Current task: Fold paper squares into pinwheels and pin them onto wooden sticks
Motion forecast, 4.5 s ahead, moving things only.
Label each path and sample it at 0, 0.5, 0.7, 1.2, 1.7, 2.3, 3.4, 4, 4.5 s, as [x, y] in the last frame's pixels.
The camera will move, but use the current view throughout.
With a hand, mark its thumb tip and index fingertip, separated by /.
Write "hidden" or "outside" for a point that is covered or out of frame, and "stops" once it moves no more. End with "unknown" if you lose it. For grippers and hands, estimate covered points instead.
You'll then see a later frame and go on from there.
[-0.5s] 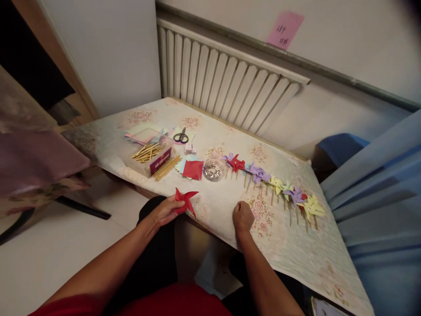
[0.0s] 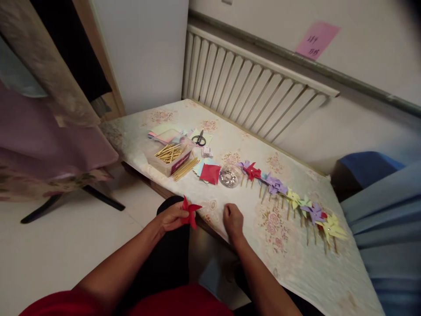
thin wooden stick: hidden hidden hidden hidden hidden [208, 187] [241, 215] [254, 211] [265, 215]
right hand: [227, 208]/[224, 209] [188, 184]/[186, 180] [186, 181]/[184, 178] [186, 182]/[182, 178] [184, 184]/[181, 182] [211, 186]/[211, 185] [245, 218]/[240, 214] [252, 214]/[249, 206] [265, 216]/[262, 213]

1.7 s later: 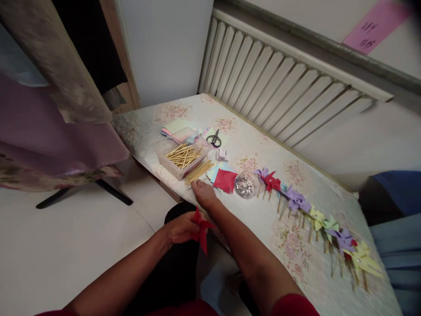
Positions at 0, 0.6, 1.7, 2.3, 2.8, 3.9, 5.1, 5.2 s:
red paper pinwheel: [203, 226] [204, 226] [206, 221] stops
thin wooden stick: hidden [224, 197] [256, 230] [278, 235] [300, 249] [294, 251] stops
left hand: [200, 231]/[199, 226] [201, 232]/[203, 227] [204, 228]/[208, 220] [205, 228]/[206, 222] stops
right hand: [196, 189]/[193, 186] [228, 197]/[228, 196] [262, 234]/[255, 228] [277, 239]/[272, 227] [301, 253]/[295, 245] [295, 251]/[292, 247] stops

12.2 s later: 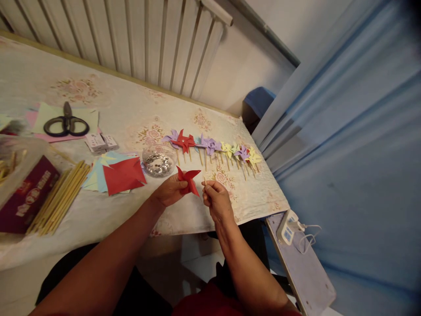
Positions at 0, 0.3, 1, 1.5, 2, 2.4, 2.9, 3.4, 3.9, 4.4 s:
thin wooden stick: [205, 186] [202, 189] [192, 196] stops
left hand: [189, 184]/[191, 181] [191, 186]/[190, 186] [187, 186]/[182, 186] stops
right hand: [205, 185]/[204, 185] [202, 187]/[201, 186] [189, 191]/[191, 189] stops

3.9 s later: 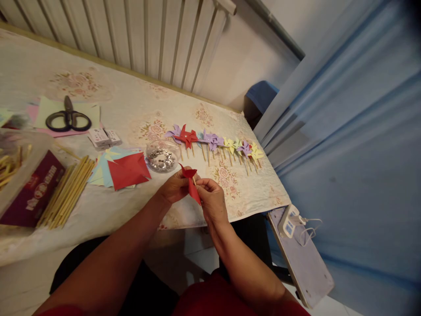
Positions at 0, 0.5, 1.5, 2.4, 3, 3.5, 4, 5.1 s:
red paper pinwheel: [191, 179] [191, 179] [196, 175] [191, 173] [191, 173] [190, 172] [193, 171] [195, 164]
thin wooden stick: [198, 191] [198, 190] [200, 195] [196, 188] [195, 188] [195, 188] [196, 186] [198, 179]
left hand: [194, 180]/[189, 179] [194, 181]/[188, 179] [197, 177]/[197, 173] [193, 174]/[191, 170] [194, 173]/[191, 169] [193, 173]/[191, 170] [193, 167]/[192, 169] [188, 168]/[186, 172]
right hand: [193, 184]/[196, 184] [192, 185]/[196, 186] [196, 186]/[199, 188] [200, 195]/[199, 199] [199, 196]/[198, 200] [199, 196]/[197, 199] [200, 195]/[198, 198] [201, 187]/[199, 190]

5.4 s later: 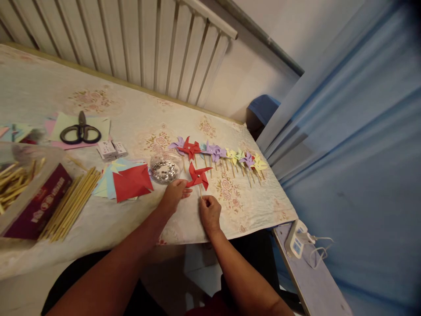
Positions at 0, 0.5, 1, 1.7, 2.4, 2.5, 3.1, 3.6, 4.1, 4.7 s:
red paper pinwheel: [198, 176] [198, 176] [197, 177] [195, 177] [194, 178] [194, 178] [196, 176] [196, 176] [195, 177] [213, 171]
thin wooden stick: [200, 191] [200, 191] [200, 192] [198, 194] [198, 194] [198, 194] [198, 193] [199, 193] [198, 193] [210, 187]
left hand: [191, 180]/[189, 183] [191, 183]/[187, 185] [192, 187]/[190, 189] [198, 191]/[194, 193] [200, 191]/[196, 196] [200, 192]/[195, 196] [198, 195]/[195, 195] [195, 193]/[191, 192] stops
right hand: [203, 199]/[201, 203] [203, 200]/[201, 202] [203, 200]/[201, 203] [201, 200]/[199, 203] [200, 200]/[198, 203] [200, 200]/[198, 203] [201, 200]/[199, 203] [202, 200]/[199, 203] [202, 200]/[199, 203] [210, 193]/[207, 194]

